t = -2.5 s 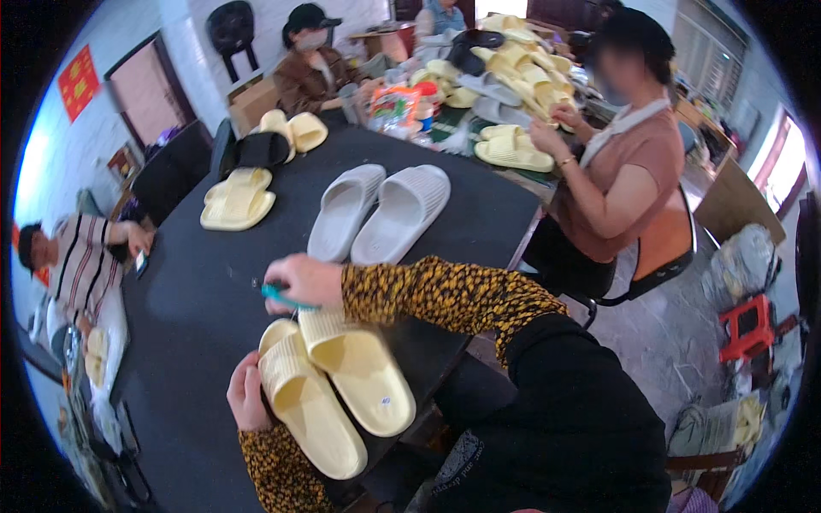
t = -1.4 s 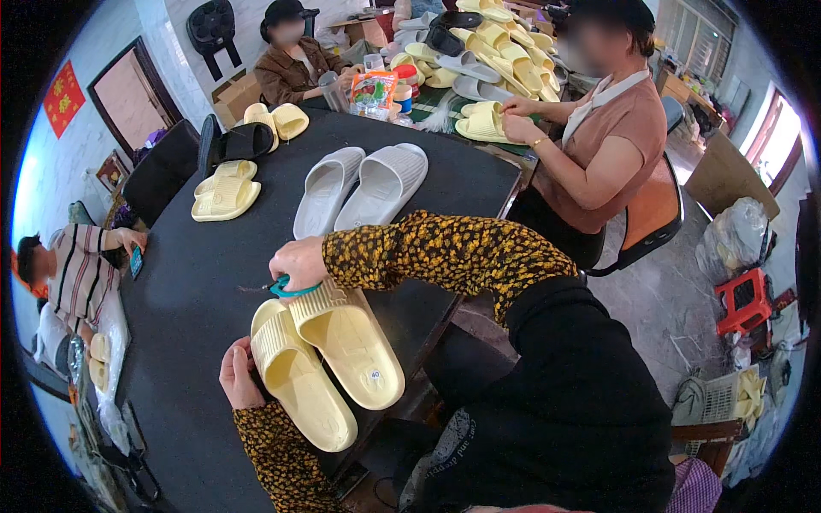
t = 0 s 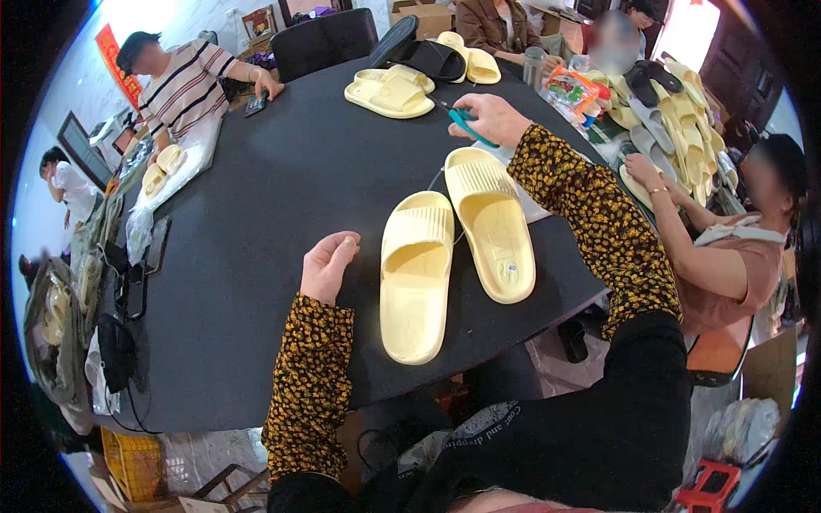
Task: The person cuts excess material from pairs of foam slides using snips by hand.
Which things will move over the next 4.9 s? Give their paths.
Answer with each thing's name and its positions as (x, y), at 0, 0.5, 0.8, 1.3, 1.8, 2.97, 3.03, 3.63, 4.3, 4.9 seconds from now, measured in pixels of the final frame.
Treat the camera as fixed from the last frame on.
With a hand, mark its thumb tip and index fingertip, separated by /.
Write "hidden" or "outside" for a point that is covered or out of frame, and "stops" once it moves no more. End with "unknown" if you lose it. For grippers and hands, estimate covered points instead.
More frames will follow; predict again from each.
teal-handled snips: (460, 121) (451, 48) (434, 56) (317, 49) (393, 225) (483, 205) (485, 195) (477, 179) (483, 190) (467, 237)
pair of black foam slides: (417, 53) (417, 53) (412, 50) (331, 96) (328, 259) (319, 293) (317, 297) (432, 281) (415, 230) (386, 222)
pair of yellow ribbed foam slides: (453, 250) (453, 250) (453, 250) (453, 250) (453, 250) (487, 179) (484, 174) (486, 150) stops
left hand: (350, 240)/(357, 237) (358, 259)/(364, 250) (354, 260)/(366, 252) (314, 242)/(306, 226) (267, 272)/(250, 255) (298, 265)/(282, 261) (298, 267)/(284, 262) (383, 263)/(383, 258) (392, 237)/(390, 216) (355, 235)/(349, 210)
right hand: (451, 134)/(456, 112) (433, 44)/(455, 38) (420, 52)/(437, 45) (271, 21)/(276, 27) (380, 240)/(372, 219) (469, 204)/(468, 195) (475, 191)/(472, 186) (468, 172)/(456, 170) (472, 194)/(458, 185) (463, 259)/(459, 235)

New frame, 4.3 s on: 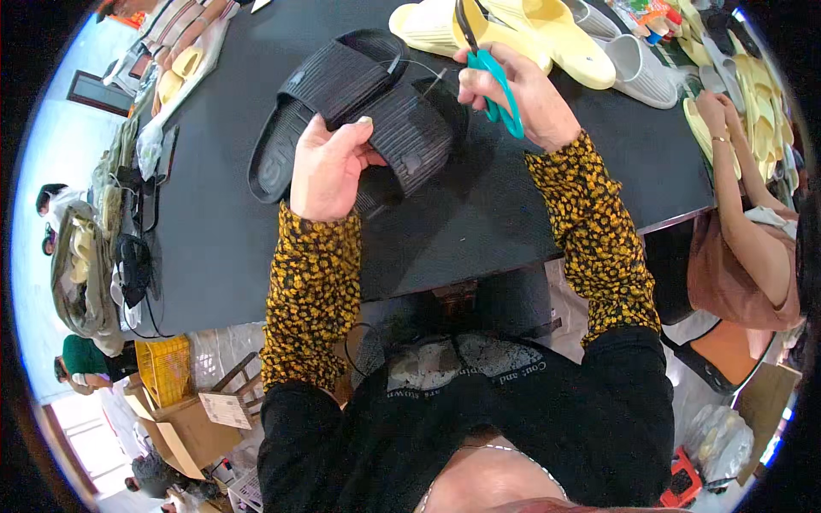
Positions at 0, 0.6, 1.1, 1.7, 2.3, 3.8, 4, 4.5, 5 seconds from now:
teal-handled snips: (485, 72) (465, 127) (461, 132) (457, 127) (459, 123) (456, 104) (459, 98) (457, 96) (465, 91)
pair of black foam slides: (362, 118) (335, 110) (332, 109) (333, 89) (325, 96) (336, 75) (343, 68) (350, 56) (335, 59)
left hand: (363, 123)/(366, 99) (327, 123)/(323, 95) (329, 127)/(316, 90) (333, 122)/(317, 86) (333, 118)/(321, 87) (370, 136)/(342, 82) (377, 140)/(354, 82) (375, 148)/(361, 89) (378, 146)/(366, 87)
right hand: (465, 75)/(455, 63) (454, 152)/(459, 123) (451, 160)/(453, 125) (453, 150)/(455, 117) (453, 148)/(453, 113) (446, 128)/(449, 88) (450, 122)/(454, 82) (446, 111)/(452, 76) (447, 111)/(457, 66)

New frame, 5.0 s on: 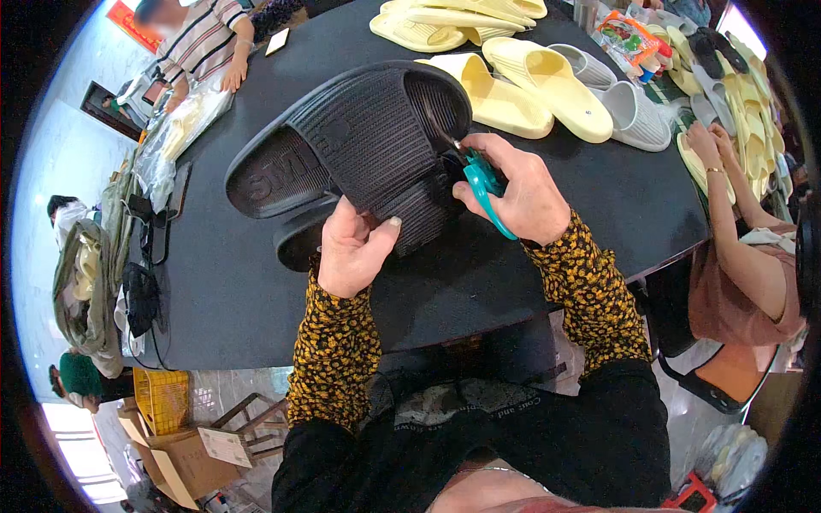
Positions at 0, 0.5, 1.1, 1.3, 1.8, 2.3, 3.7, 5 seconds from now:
teal-handled snips: (473, 173) (477, 171) (476, 170) (478, 168) (479, 172) (488, 156) (512, 160) (529, 177)
pair of black foam slides: (359, 154) (363, 152) (359, 153) (359, 154) (365, 153) (401, 185) (418, 169) (424, 150)
left hand: (393, 224)/(383, 168) (403, 220)/(393, 170) (400, 219)/(392, 177) (402, 219)/(396, 175) (401, 215)/(384, 161) (363, 192)/(359, 154) (376, 184)/(370, 174) (294, 329)/(278, 326)
right hand: (457, 193)/(466, 147) (460, 184)/(478, 138) (461, 180)/(477, 138) (464, 179)/(479, 138) (466, 180)/(476, 143) (473, 170)/(488, 135) (498, 170)/(501, 138) (536, 180)/(539, 159)

